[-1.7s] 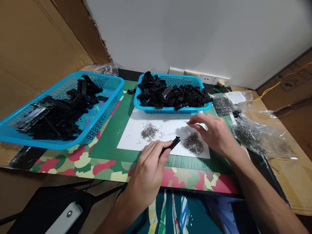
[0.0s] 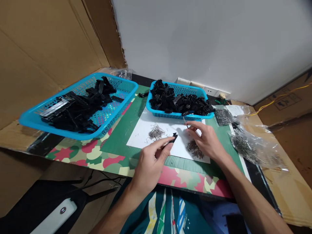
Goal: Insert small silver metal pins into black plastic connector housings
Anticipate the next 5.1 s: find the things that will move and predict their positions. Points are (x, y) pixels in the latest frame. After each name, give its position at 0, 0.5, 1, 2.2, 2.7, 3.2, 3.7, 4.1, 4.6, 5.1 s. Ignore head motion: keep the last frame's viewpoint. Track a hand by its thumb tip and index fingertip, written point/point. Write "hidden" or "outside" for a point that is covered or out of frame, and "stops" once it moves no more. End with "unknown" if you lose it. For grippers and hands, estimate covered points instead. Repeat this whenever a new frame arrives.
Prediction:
black plastic connector housing: (171, 140) (156, 127) (154, 127) (163, 130) (165, 132) (166, 133) (161, 136) (155, 132) (155, 131) (136, 119)
thin metal pick tool: (185, 122) (176, 130) (168, 127) hidden (178, 131) (178, 131) (173, 134) (172, 135) (177, 134) (177, 134)
left hand: (172, 143)/(175, 138) (154, 135)/(159, 134) (156, 136)/(159, 136) (163, 140)/(164, 144) (161, 141)/(159, 126) (162, 143)/(163, 126) (153, 133)/(157, 139) (157, 140)/(158, 141) (157, 141)/(157, 142) (138, 123)/(139, 122)
right hand: (188, 129)/(184, 127) (177, 131)/(174, 131) (170, 130)/(168, 133) (168, 139)/(167, 142) (170, 144)/(165, 146) (169, 146)/(164, 148) (173, 140)/(171, 144) (172, 141)/(172, 146) (181, 132)/(186, 138) (183, 134)/(185, 138)

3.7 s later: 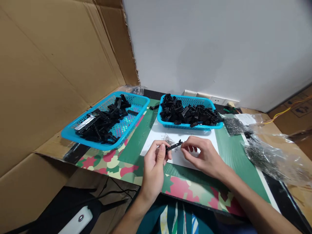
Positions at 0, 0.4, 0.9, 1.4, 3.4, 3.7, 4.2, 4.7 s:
black plastic connector housing: (174, 146) (167, 142) (167, 141) (151, 131) (152, 108) (151, 112) (154, 110) (154, 110)
black plastic connector housing: (132, 112) (132, 112) (132, 112) (132, 112) (132, 112) (132, 112) (129, 114) (123, 101)
left hand: (166, 143)/(169, 148) (170, 149)/(171, 151) (169, 150)/(170, 151) (152, 134)/(152, 132) (155, 100)/(155, 100) (152, 112)/(154, 108) (133, 98)/(132, 95) (126, 103)/(129, 103)
right hand: (184, 150)/(182, 154) (183, 151)/(183, 155) (191, 141)/(197, 147) (194, 143)/(196, 147) (191, 143)/(191, 150) (192, 143)/(189, 147) (192, 144)/(191, 148) (193, 144)/(191, 145)

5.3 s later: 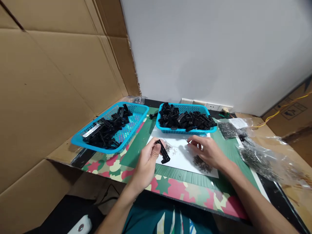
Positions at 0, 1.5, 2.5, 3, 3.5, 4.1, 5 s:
black plastic connector housing: (163, 151) (169, 147) (169, 147) (166, 145) (169, 150) (172, 151) (175, 153)
thin metal pick tool: (187, 144) (180, 148) stops
left hand: (160, 142)/(163, 150) (174, 158)/(176, 162) (172, 153)/(171, 164) (171, 154)/(164, 137) (162, 159)/(163, 147) (162, 159)/(168, 159) (161, 160)/(170, 163)
right hand: (189, 145)/(188, 146) (184, 151)/(182, 155) (180, 161)/(172, 160) (182, 154)/(178, 156) (180, 160)/(176, 160) (180, 160)/(176, 161) (180, 160)/(176, 163)

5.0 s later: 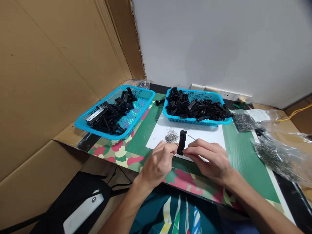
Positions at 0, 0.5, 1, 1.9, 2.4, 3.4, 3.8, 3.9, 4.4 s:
black plastic connector housing: (182, 142) (182, 142) (185, 145) (186, 143) (188, 149) (185, 152) (186, 150) (186, 151) (182, 143)
thin metal pick tool: (192, 138) (191, 138) (191, 137) (192, 136) (193, 138) (190, 135) (191, 135) (191, 136) (203, 134)
left hand: (167, 149)/(177, 153) (168, 150)/(178, 154) (169, 152)/(180, 155) (181, 150)/(183, 147) (182, 153)/(185, 150) (184, 154)/(184, 153) (185, 156)/(186, 154) (185, 156)/(186, 154) (180, 151)/(181, 146)
right hand: (189, 152)/(184, 154) (189, 154)/(185, 155) (189, 152)/(185, 158) (195, 139)/(197, 140) (202, 136)/(200, 138) (186, 147)/(190, 142) (187, 147)/(188, 145) (187, 148)/(188, 146) (203, 134)/(199, 134)

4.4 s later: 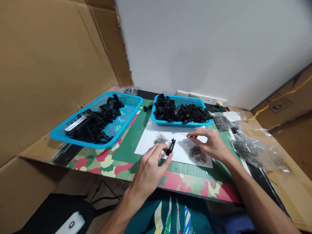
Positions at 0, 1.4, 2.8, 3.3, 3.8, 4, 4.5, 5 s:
black plastic connector housing: (171, 147) (177, 144) (179, 139) (184, 140) (182, 133) (181, 132) (183, 130) (185, 133)
thin metal pick tool: (189, 136) (192, 140) (191, 138) (192, 138) (188, 137) (188, 136) (190, 138) (195, 140)
left hand: (169, 154)/(169, 150) (175, 154)/(178, 155) (181, 150)/(184, 151) (187, 148)/(186, 152) (186, 142)/(187, 145) (185, 142)/(187, 143) (187, 141)/(189, 141) (192, 144)/(193, 141)
right hand: (189, 137)/(186, 137) (200, 138)/(203, 141) (196, 145)/(198, 149) (191, 149)/(193, 152) (189, 145)/(190, 147) (189, 145)/(190, 146) (191, 140)/(192, 144) (197, 142)/(198, 146)

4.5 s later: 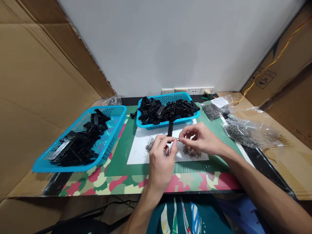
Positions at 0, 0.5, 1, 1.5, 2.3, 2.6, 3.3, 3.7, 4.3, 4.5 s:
black plastic connector housing: (170, 132) (173, 133) (180, 139) (177, 139) (173, 156) (172, 155) stops
thin metal pick tool: (177, 138) (183, 139) (184, 140) (177, 139) (176, 139) stops
left hand: (175, 142)/(178, 142) (182, 143)/(182, 140) (186, 147)/(186, 148) (180, 146)/(182, 151) (175, 161)/(177, 156) (174, 160)/(177, 156) (172, 159)/(176, 157) (172, 158)/(175, 157) (172, 157)/(175, 159) (172, 158)/(175, 163)
right hand: (178, 141)/(181, 144) (185, 141)/(188, 144) (187, 142)/(191, 147) (180, 148)/(184, 151) (180, 146)/(183, 151) (179, 146)/(181, 150) (178, 146)/(180, 150) stops

